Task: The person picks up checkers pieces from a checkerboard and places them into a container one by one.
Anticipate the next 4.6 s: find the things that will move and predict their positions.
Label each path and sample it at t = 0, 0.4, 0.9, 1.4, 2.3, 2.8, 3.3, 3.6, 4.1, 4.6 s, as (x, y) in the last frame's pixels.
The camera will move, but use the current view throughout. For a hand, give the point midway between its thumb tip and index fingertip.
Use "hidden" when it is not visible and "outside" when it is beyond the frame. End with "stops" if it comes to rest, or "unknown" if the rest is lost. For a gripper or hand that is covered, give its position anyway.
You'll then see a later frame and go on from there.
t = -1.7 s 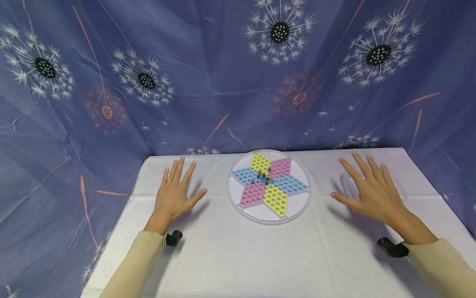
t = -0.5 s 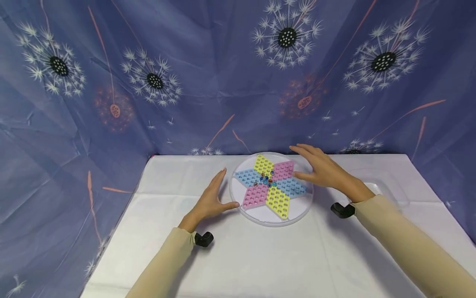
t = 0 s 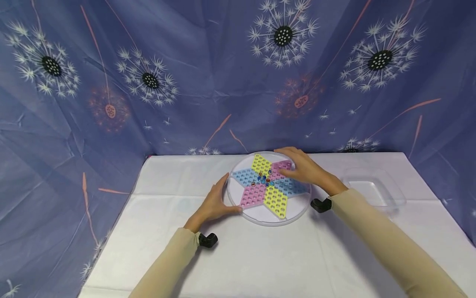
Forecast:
dark blue checkers marble: (270, 172) (270, 172) (270, 172) (269, 172) (270, 172) (269, 173) (272, 167) (271, 164) (273, 163) (285, 159)
right hand: (281, 162) (276, 166) (275, 171) (275, 173) (275, 174) (275, 174) (277, 169) (276, 166) (279, 164) (291, 162)

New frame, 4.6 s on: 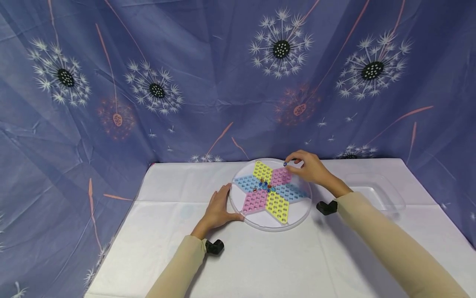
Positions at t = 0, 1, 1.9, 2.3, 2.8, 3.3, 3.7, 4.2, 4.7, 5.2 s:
dark blue checkers marble: (285, 164) (340, 169) (354, 181) (352, 185) (352, 185) hidden hidden hidden hidden hidden
right hand: (290, 167) (346, 172) (359, 182) (357, 186) (357, 187) (357, 184) (358, 186) (359, 181) (356, 170) (347, 163)

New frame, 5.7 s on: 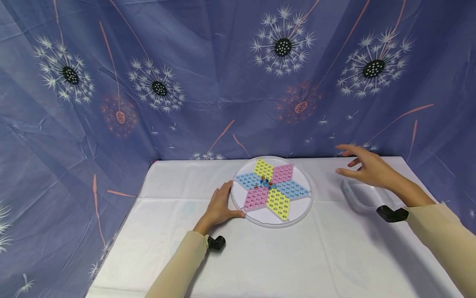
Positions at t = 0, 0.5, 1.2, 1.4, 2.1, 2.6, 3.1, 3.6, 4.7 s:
right hand: (341, 159) (332, 157) (313, 156) (310, 157) (285, 168) (278, 178) (278, 186) stops

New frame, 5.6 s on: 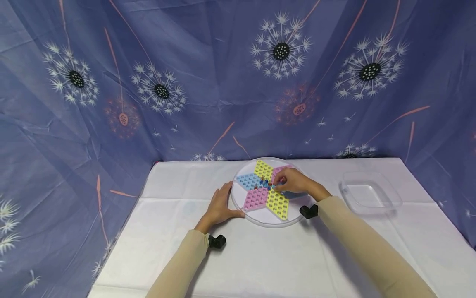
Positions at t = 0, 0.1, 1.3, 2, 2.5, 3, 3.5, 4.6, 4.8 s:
light blue checkers marble: (274, 187) (274, 187) (272, 162) (274, 160) (290, 159) (318, 159) (344, 162) (355, 184) (355, 184)
right hand: (280, 189) (281, 189) (277, 163) (278, 162) (294, 161) (321, 161) (347, 164) (359, 185) (358, 186)

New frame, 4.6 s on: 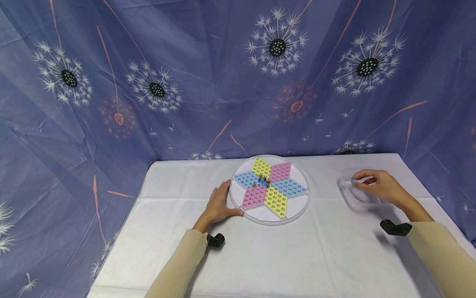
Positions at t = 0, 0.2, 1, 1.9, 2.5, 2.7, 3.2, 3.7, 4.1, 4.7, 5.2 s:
light blue checkers marble: (353, 181) (353, 182) (368, 185) stops
right hand: (357, 182) (356, 183) (357, 181) (358, 179) (353, 170) (348, 166) (333, 159) (315, 155) (300, 155) (282, 166) (272, 175)

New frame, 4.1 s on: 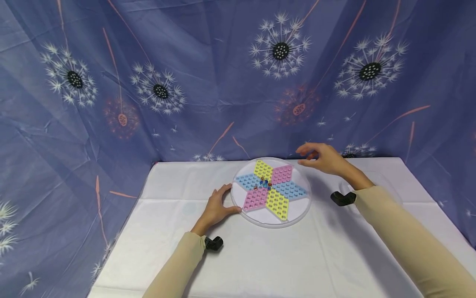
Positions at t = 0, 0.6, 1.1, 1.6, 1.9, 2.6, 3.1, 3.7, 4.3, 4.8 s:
red checkers marble: (269, 185) (269, 185) (269, 185) (269, 185) (269, 184) (270, 184) (269, 184) (270, 183) (270, 182) (269, 166)
right hand: (302, 157) (283, 169) (274, 177) (273, 184) (274, 186) (274, 186) (274, 186) (274, 186) (278, 182) (274, 168)

